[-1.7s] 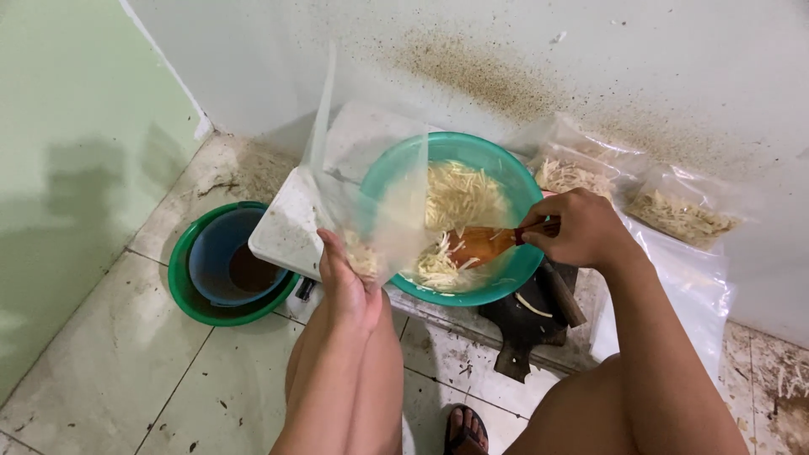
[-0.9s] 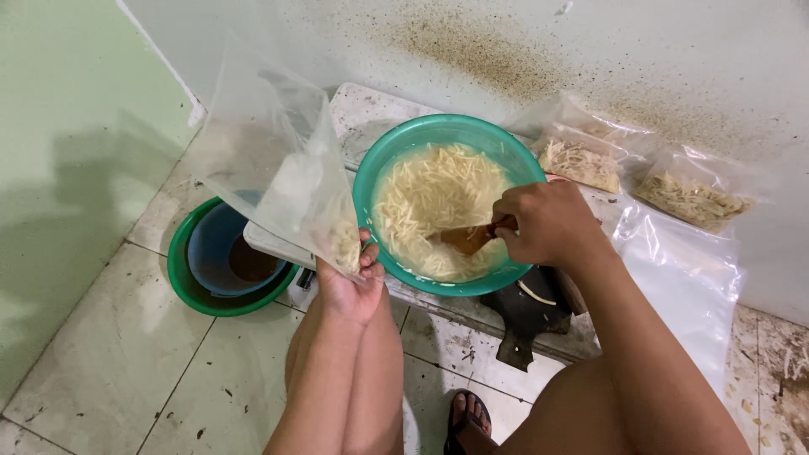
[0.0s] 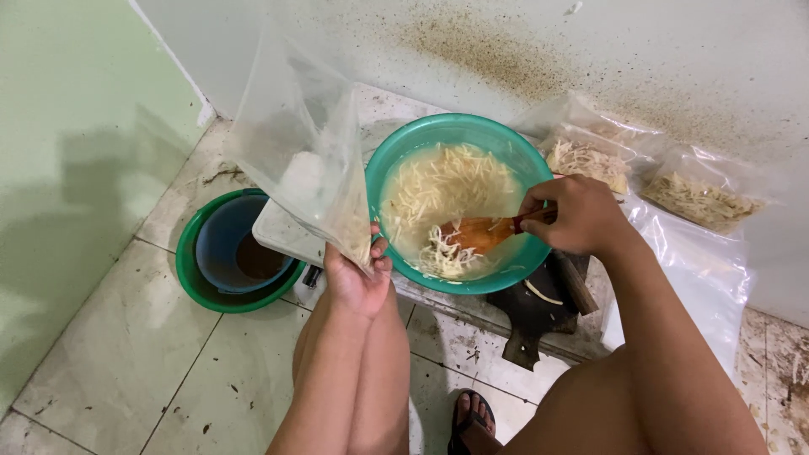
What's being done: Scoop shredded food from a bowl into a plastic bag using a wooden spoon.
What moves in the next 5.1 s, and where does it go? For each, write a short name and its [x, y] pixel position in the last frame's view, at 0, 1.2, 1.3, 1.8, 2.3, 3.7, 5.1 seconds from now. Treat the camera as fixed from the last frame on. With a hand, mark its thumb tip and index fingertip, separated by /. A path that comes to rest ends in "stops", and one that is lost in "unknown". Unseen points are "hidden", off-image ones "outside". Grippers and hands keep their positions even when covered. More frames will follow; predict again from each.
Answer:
wooden spoon: [499, 229] [508, 230] [510, 233] [489, 241] [492, 236] [484, 218] [538, 178]
clear plastic bag with shredded food: [310, 158] [320, 154] [322, 155] [315, 154] [314, 155] [352, 163] [335, 148]
left hand: [329, 226]/[366, 226] [326, 225]/[367, 224] [327, 225]/[368, 225] [328, 223]/[369, 227] [327, 222]/[368, 225] [308, 202]/[357, 196] [322, 217]/[354, 200]
right hand: [527, 230]/[531, 222] [532, 229]/[536, 219] [535, 230]/[539, 221] [504, 239]/[513, 228] [508, 235]/[516, 230] [507, 220]/[506, 213] [567, 177]/[572, 170]

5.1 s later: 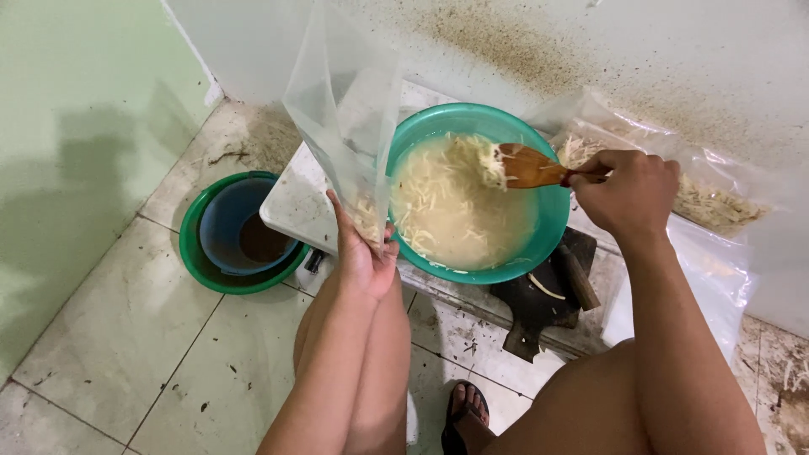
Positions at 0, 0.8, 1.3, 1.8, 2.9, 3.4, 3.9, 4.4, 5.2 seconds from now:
wooden spoon: [549, 173] [570, 155] [567, 154] [527, 176] [502, 223] [499, 231] [506, 211] [488, 229] [505, 229]
clear plastic bag with shredded food: [349, 133] [350, 125] [340, 122] [339, 124] [339, 134] [332, 135] [344, 138] [346, 137] [420, 181]
left hand: [333, 200]/[365, 186] [337, 197]/[371, 188] [344, 203]/[369, 193] [330, 198]/[378, 194] [334, 200]/[380, 197] [331, 201]/[378, 198] [334, 199]/[374, 201] [333, 196]/[372, 200] [336, 198]/[333, 191]
right hand: [578, 173]/[584, 166] [608, 162]/[602, 162] [602, 161]/[602, 162] [550, 182]/[556, 182] [527, 217]/[536, 208] [516, 224]/[524, 221] [528, 212]/[530, 206] [514, 228]/[520, 218] [520, 230]/[525, 224]

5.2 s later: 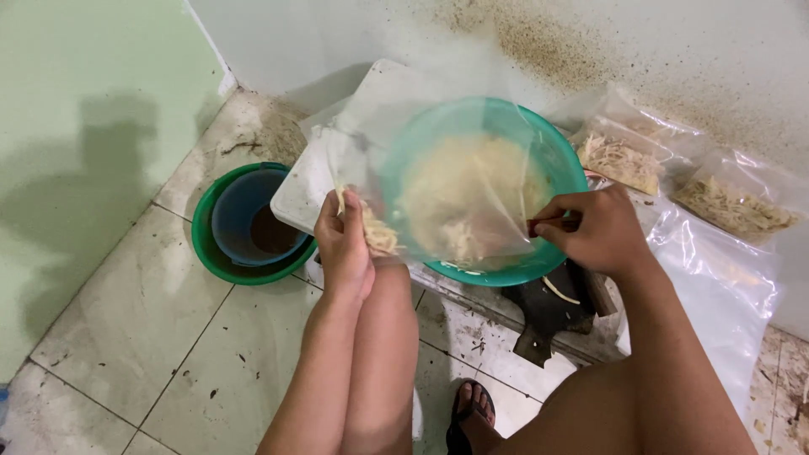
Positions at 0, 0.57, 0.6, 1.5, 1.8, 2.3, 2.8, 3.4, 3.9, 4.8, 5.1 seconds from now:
wooden spoon: [523, 230] [582, 190] [581, 191] [636, 177] [671, 160] [481, 190] [426, 170] [436, 183] [456, 170] [570, 144] [693, 126]
clear plastic bag with shredded food: [436, 177] [438, 157] [438, 157] [439, 160] [451, 166] [466, 175] [449, 161] [452, 165] [450, 167] [452, 154] [428, 134]
left hand: [350, 193]/[346, 185] [351, 190]/[364, 197] [351, 190]/[364, 196] [359, 190]/[365, 191] [377, 198]/[375, 197] [363, 214]/[398, 206] [360, 210]/[392, 201] [363, 208]/[393, 206] [366, 207]/[394, 209] [362, 203]/[381, 200] [362, 196]/[355, 184]
right hand: [539, 232]/[545, 226] [618, 202]/[617, 183] [617, 199]/[618, 184] [678, 189]/[681, 182] [725, 175]/[715, 167] [553, 201]/[524, 179] [476, 159]/[480, 134] [476, 172]/[496, 149] [508, 155]/[520, 133] [683, 116]/[667, 107] [782, 160]/[777, 148]

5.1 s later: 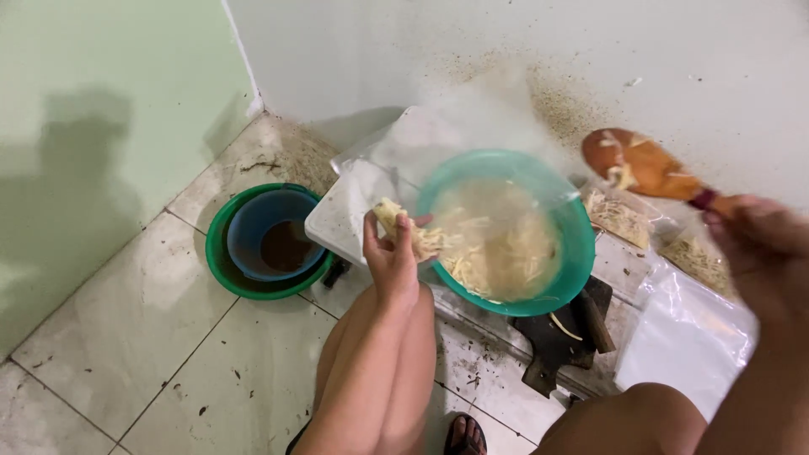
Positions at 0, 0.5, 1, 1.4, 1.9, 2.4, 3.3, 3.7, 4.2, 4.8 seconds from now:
wooden spoon: [683, 187] [552, 219] [545, 206] [494, 236] [498, 238] [498, 249] [504, 242] [574, 205] [539, 212] [532, 261]
clear plastic bag with shredded food: [465, 171] [435, 167] [392, 155] [380, 150] [387, 152] [376, 148] [375, 152] [380, 154] [425, 167] [412, 162]
left hand: [403, 218]/[394, 207] [388, 216]/[392, 216] [362, 211]/[405, 219] [361, 215]/[409, 222] [362, 212]/[408, 222] [357, 213]/[405, 222] [358, 214]/[403, 222] [369, 219]/[406, 211] [384, 204]/[418, 209] [378, 207]/[409, 217]
right hand: [755, 221]/[750, 211] [582, 228]/[576, 215] [560, 201]/[571, 213] [519, 242]/[528, 245] [526, 248]/[536, 252] [520, 254]/[533, 257] [526, 248]/[538, 251] [596, 207]/[606, 215] [556, 220]/[570, 222] [550, 264]/[564, 259]

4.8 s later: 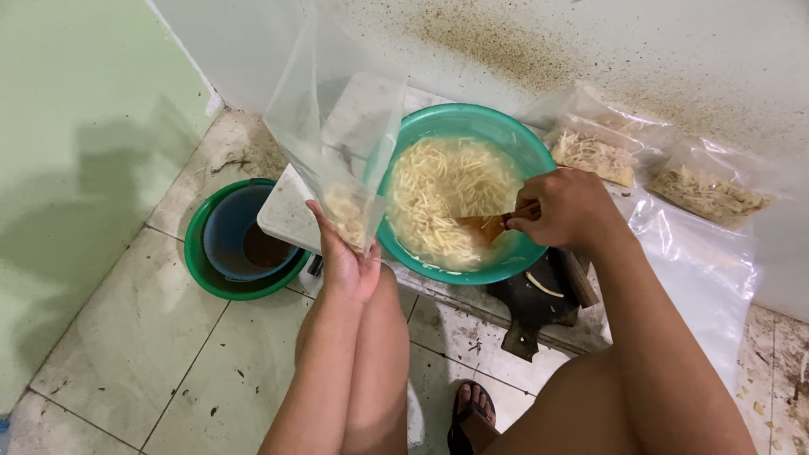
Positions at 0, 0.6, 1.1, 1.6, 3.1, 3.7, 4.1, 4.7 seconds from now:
wooden spoon: [496, 224] [508, 201] [509, 204] [494, 208] [477, 215] [475, 216] [484, 214] [469, 219]
clear plastic bag with shredded food: [338, 139] [366, 146] [356, 150] [367, 141] [388, 142] stops
left hand: [305, 195]/[350, 198] [314, 191]/[359, 199] [305, 183]/[356, 194] [315, 189]/[360, 195] [324, 196]/[348, 184] [324, 196]/[343, 184] [322, 196]/[343, 184] [325, 197]/[351, 186]
right hand: [514, 224]/[530, 216] [541, 176]/[546, 161] [545, 162]/[544, 165] [523, 170]/[520, 176] [503, 202]/[508, 200] [492, 199]/[510, 203] [505, 198]/[524, 210] [483, 202]/[500, 203]

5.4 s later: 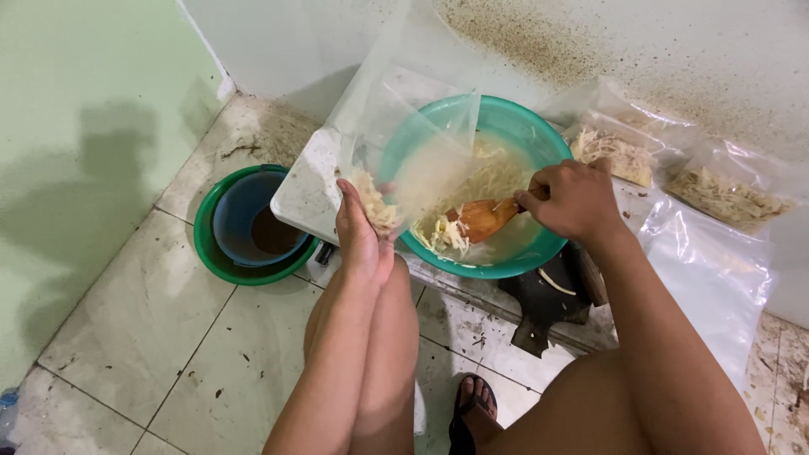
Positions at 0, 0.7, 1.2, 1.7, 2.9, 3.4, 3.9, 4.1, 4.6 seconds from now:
wooden spoon: [503, 211] [513, 207] [522, 205] [507, 214] [582, 193] [623, 175] [694, 153] [716, 150] [700, 148]
clear plastic bag with shredded food: [404, 133] [403, 132] [403, 131] [408, 132] [438, 139] [454, 143] [458, 150] [462, 148] [476, 159]
left hand: [340, 189]/[363, 178] [332, 188]/[358, 179] [332, 185]/[360, 176] [336, 186]/[365, 175] [358, 180]/[385, 182] [366, 186]/[389, 183] [378, 188]/[393, 181] [383, 188]/[396, 180] [389, 193]/[402, 185]
right hand: [523, 193]/[547, 208] [525, 188]/[552, 195] [543, 185]/[561, 198] [518, 195]/[544, 196] [652, 202]/[624, 182] [727, 187]/[719, 167] outside/[801, 162] outside outside

